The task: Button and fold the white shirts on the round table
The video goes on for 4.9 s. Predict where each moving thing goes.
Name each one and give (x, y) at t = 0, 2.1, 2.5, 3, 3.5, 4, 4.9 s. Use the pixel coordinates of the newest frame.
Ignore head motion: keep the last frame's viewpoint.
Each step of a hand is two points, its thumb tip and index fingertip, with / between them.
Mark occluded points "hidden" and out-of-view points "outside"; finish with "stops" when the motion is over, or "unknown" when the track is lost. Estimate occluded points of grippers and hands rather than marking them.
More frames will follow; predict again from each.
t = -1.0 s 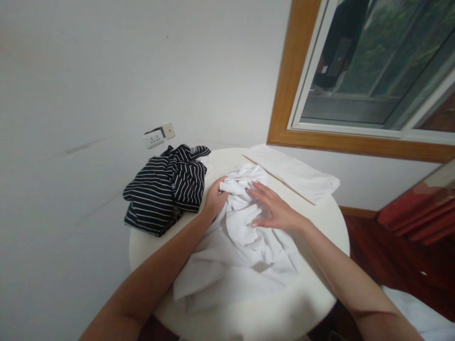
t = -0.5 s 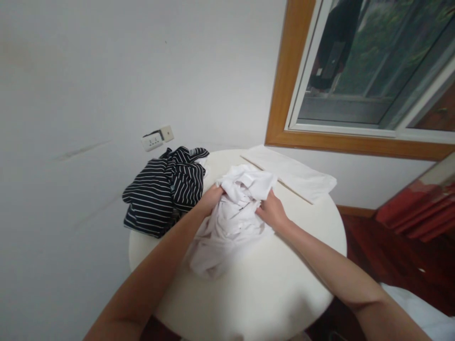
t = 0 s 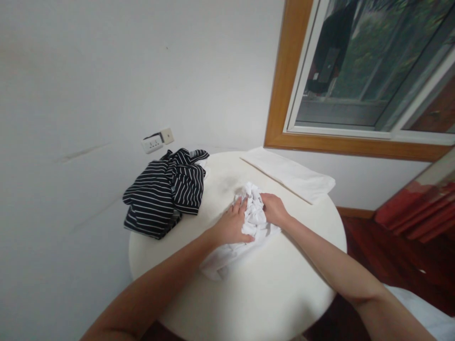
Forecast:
crumpled white shirt: (243, 232) (162, 174) (165, 175) (161, 178) stops
white collared button-up shirt: (289, 174) (285, 169) (264, 199) (261, 200) (259, 199) (267, 201) (260, 246)
left hand: (252, 240)/(248, 201) (184, 165)/(163, 143) (170, 158)/(153, 158) (233, 191)/(232, 182) (234, 197)/(226, 183) (237, 194)/(222, 174) (247, 213)/(254, 206)
right hand: (258, 209)/(255, 204) (278, 157)/(277, 158) (272, 212)/(263, 206) (266, 186)/(272, 176) (268, 184)/(272, 184) (281, 226)/(273, 221) (284, 215)/(276, 204)

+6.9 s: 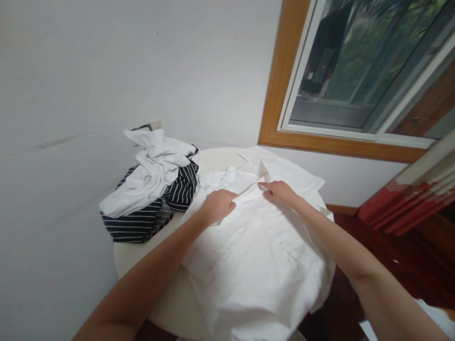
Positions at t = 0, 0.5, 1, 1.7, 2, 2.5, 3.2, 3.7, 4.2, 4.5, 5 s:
white collared button-up shirt: (256, 246) (257, 246) (258, 244) (254, 243) (252, 244) (251, 244) (249, 255) (248, 258) (246, 252) stops
left hand: (231, 202)/(237, 199) (229, 191)/(235, 189) (234, 210)/(236, 194) (180, 182)/(178, 188) (182, 173)/(190, 166) (220, 188)/(225, 182) (238, 222)/(240, 205) (235, 185)/(240, 182) (231, 189)/(238, 182) (234, 186)/(239, 185) (234, 185)/(236, 184)
right hand: (267, 193)/(261, 185) (284, 169)/(282, 172) (308, 151)/(303, 160) (312, 161)/(310, 156) (294, 170)/(288, 160) (282, 184)/(274, 180) (280, 231)/(270, 219) (249, 186)/(242, 183) (242, 186)/(238, 184) stops

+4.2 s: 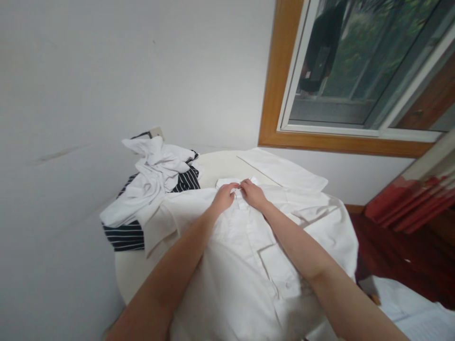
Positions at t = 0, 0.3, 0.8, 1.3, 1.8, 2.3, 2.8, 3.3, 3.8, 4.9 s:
white collared button-up shirt: (250, 258) (249, 259) (249, 260) (249, 259) (249, 259) (250, 260) (249, 242) (251, 244) stops
left hand: (232, 193)/(239, 185) (235, 189)/(240, 188) (234, 189)/(237, 188) (236, 192)/(237, 192) (236, 189)/(235, 190) (231, 186)/(229, 188) (237, 177)/(235, 165) (235, 186)/(240, 183) (226, 181)/(224, 187) (236, 191)/(236, 191)
right hand: (244, 189)/(239, 188) (245, 187)/(240, 186) (243, 186)/(239, 184) (241, 188)/(237, 187) (240, 189)/(236, 188) (249, 183)/(246, 182) (258, 154)/(255, 152) (253, 177)/(249, 168) (239, 189)/(240, 184) (243, 191)/(242, 195)

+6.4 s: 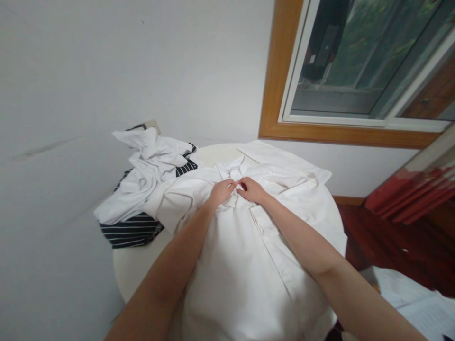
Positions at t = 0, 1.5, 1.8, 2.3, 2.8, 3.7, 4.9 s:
left hand: (235, 183)/(237, 187) (241, 182)/(244, 178) (238, 189)/(243, 181) (242, 189)/(246, 184) stops
right hand: (238, 190)/(238, 186) (249, 170)/(259, 156) (244, 177)/(247, 184) (253, 175)/(251, 185) (252, 178)/(254, 188) stops

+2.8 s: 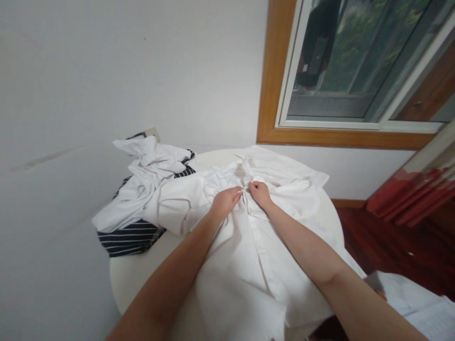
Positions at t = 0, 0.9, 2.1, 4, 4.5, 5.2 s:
left hand: (241, 193)/(242, 191) (242, 192)/(243, 192) (241, 192)/(241, 191) (248, 197)/(255, 195) (255, 204)/(258, 200) (255, 202)/(257, 201)
right hand: (250, 183)/(252, 193) (249, 189)/(254, 195) (250, 186)/(252, 194) (258, 183)/(259, 182) (261, 177)/(261, 182) (259, 175)/(260, 181)

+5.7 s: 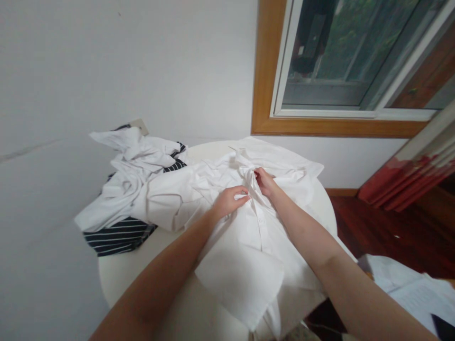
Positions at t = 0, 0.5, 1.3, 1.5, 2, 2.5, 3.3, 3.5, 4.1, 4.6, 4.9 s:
white collared button-up shirt: (251, 227) (251, 227) (251, 227) (251, 228) (251, 228) (251, 229) (251, 228) (243, 213) (235, 215) stops
left hand: (250, 197)/(249, 196) (250, 198)/(246, 198) (249, 196)/(251, 198) (249, 198)/(249, 197) (249, 197)/(249, 195) (249, 198)/(251, 197) (250, 193)/(249, 192) (238, 180)/(237, 179) (231, 191)/(232, 191) (234, 192)/(234, 192) (232, 189)/(233, 188)
right hand: (253, 168)/(256, 175) (253, 168)/(256, 175) (252, 170)/(256, 174) (255, 170)/(259, 173) (258, 170)/(261, 173) (255, 169)/(258, 172) (260, 166)/(261, 169) (253, 162)/(256, 165) (234, 192)/(228, 188) (236, 189)/(230, 192) (238, 183)/(233, 187)

